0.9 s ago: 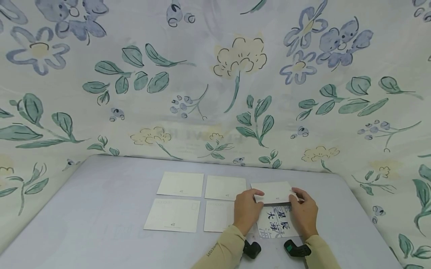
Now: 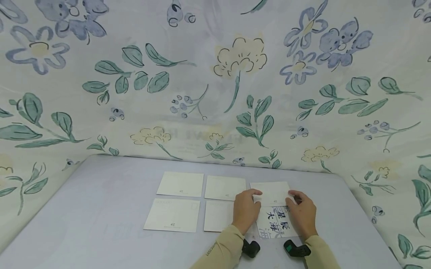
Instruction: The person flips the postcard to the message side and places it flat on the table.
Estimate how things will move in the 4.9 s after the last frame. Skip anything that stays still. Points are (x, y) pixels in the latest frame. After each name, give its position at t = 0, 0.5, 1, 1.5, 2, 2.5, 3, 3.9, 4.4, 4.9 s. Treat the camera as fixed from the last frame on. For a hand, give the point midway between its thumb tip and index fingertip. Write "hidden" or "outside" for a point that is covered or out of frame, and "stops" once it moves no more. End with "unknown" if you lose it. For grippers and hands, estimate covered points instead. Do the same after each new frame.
left hand: (248, 195) (249, 195) (249, 194) (249, 192) (253, 199) (248, 214) (249, 227) (257, 237) (259, 234) (257, 227)
right hand: (277, 193) (276, 194) (277, 193) (281, 191) (279, 192) (283, 202) (284, 213) (282, 215) (289, 212) (294, 214)

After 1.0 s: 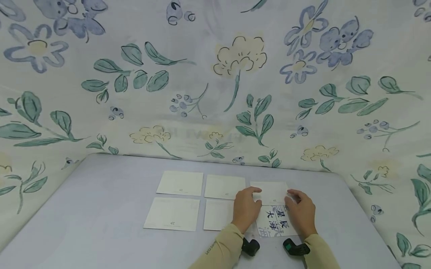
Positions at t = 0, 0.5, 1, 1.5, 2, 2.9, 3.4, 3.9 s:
left hand: (249, 193) (249, 191) (253, 198) (247, 212) (249, 226) (256, 236) (259, 233) (256, 226)
right hand: (276, 192) (281, 190) (279, 191) (282, 201) (283, 212) (281, 214) (288, 211) (293, 213)

